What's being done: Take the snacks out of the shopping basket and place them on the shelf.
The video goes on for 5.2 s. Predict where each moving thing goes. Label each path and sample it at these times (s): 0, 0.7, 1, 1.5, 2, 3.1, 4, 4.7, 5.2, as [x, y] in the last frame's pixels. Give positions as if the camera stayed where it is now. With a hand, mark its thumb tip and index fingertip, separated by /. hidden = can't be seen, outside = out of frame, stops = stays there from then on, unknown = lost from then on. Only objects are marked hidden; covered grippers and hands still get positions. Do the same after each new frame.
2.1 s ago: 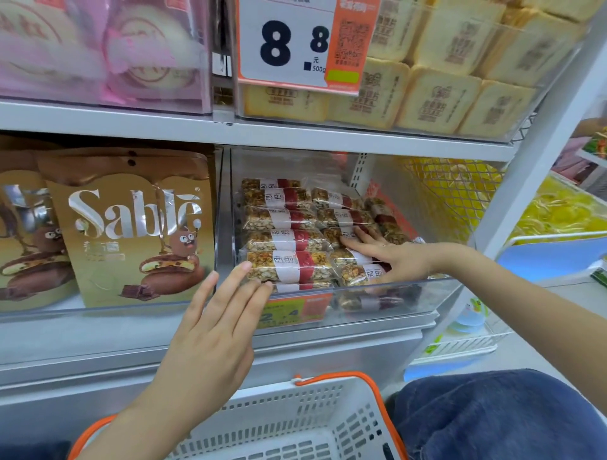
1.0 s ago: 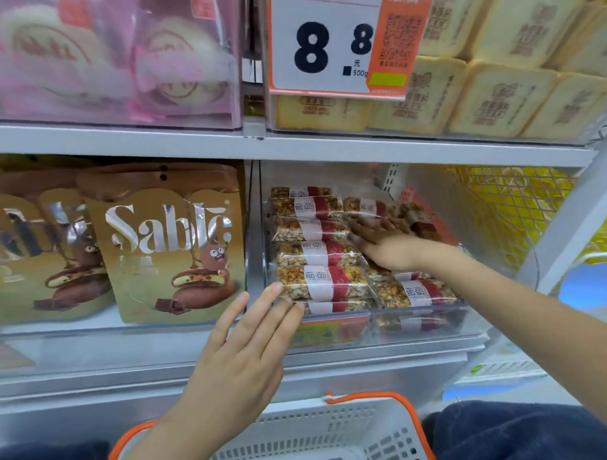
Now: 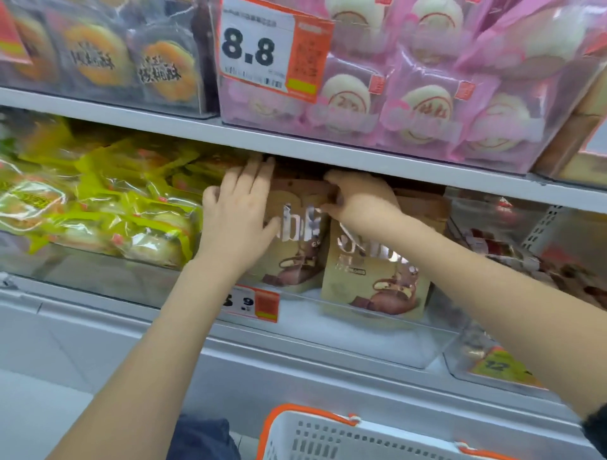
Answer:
brown Sablé cookie pouch: [287, 232] [292, 273] [231, 268] [254, 286] [254, 292] [246, 292] [237, 284] [247, 282] [243, 282]
brown Sablé cookie pouch: [379, 258] [379, 277] [386, 293] [392, 292] stops
brown Sablé cookie pouch: hidden [286, 248] [317, 257] [278, 248] [276, 247] [291, 263] [285, 260] [290, 213] [296, 214]
brown Sablé cookie pouch: hidden [308, 197] [308, 197] [308, 197] [296, 189] [296, 202] [297, 203] hidden hidden
brown Sablé cookie pouch: hidden [385, 201] [385, 201] [372, 222] [387, 206] stops
left hand: [275, 219]/[268, 161] [261, 283]/[274, 276] [337, 283]/[332, 221] [360, 278]/[336, 288] [352, 288]/[332, 282] [335, 323]/[332, 316] [325, 303]/[345, 283] [318, 298]/[336, 290] [336, 291]/[344, 288]
right hand: [318, 203]/[319, 177] [335, 219]/[336, 248] [347, 254]/[344, 289] [338, 201]/[352, 189] [327, 189]/[331, 182] [328, 221]/[342, 228] [335, 251]/[307, 248] [324, 223]/[328, 224] [333, 241]/[339, 238]

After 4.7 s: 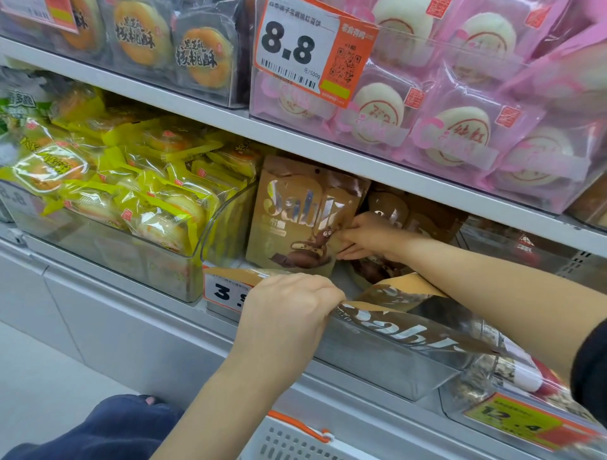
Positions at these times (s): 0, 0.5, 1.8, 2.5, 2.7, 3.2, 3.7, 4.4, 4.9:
brown Sablé cookie pouch: [249, 280] [244, 279] [284, 230] [293, 231] stops
brown Sablé cookie pouch: [403, 334] [403, 334] [403, 334] [405, 308] [420, 334] [433, 343] [431, 341] [448, 348] [436, 340]
brown Sablé cookie pouch: [303, 218] [309, 219] [309, 184] [325, 184] [325, 184] [325, 184] [325, 184] hidden hidden
brown Sablé cookie pouch: [403, 289] [403, 289] [403, 289] [424, 275] [430, 288] [452, 332] [419, 302] [404, 245] [421, 266]
brown Sablé cookie pouch: [408, 220] [408, 220] [408, 220] [408, 220] [408, 220] [403, 241] [419, 241] hidden hidden
left hand: [318, 310]/[338, 305] [338, 306]/[346, 304] [338, 299]/[334, 295] [376, 303]/[363, 256] [394, 310]/[400, 283] [394, 316]/[400, 302] [387, 310]/[395, 283] [393, 307]/[404, 291] [389, 296]/[393, 271]
right hand: [336, 233]/[340, 235] [342, 253]/[349, 251] [327, 200]/[322, 191] [416, 240]/[428, 272] [442, 256]/[423, 311] [424, 224]/[432, 220] [457, 320]/[455, 324] [441, 210]/[448, 209] [433, 260]/[434, 209]

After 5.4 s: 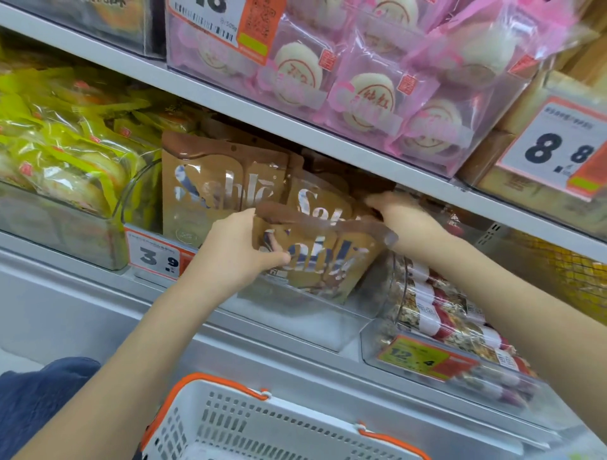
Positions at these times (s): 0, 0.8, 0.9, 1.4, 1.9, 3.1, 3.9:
brown Sablé cookie pouch: [222, 193] [222, 193] [222, 193] [219, 191] [227, 196] [245, 193] [246, 202]
brown Sablé cookie pouch: [318, 254] [325, 234] [324, 234] [329, 233] [335, 231] [334, 233] [346, 238]
left hand: [294, 251]/[285, 241] [296, 207]/[291, 203] [295, 204]/[290, 201] [290, 217]/[283, 211] [214, 224]/[217, 224] [235, 250]/[283, 195] [304, 288]/[293, 290]
right hand: [348, 221]/[367, 224] [386, 226]/[382, 215] [349, 246]/[343, 229] [334, 272]/[281, 255] [318, 277]/[275, 268] [334, 264]/[290, 234] [400, 321]/[361, 297]

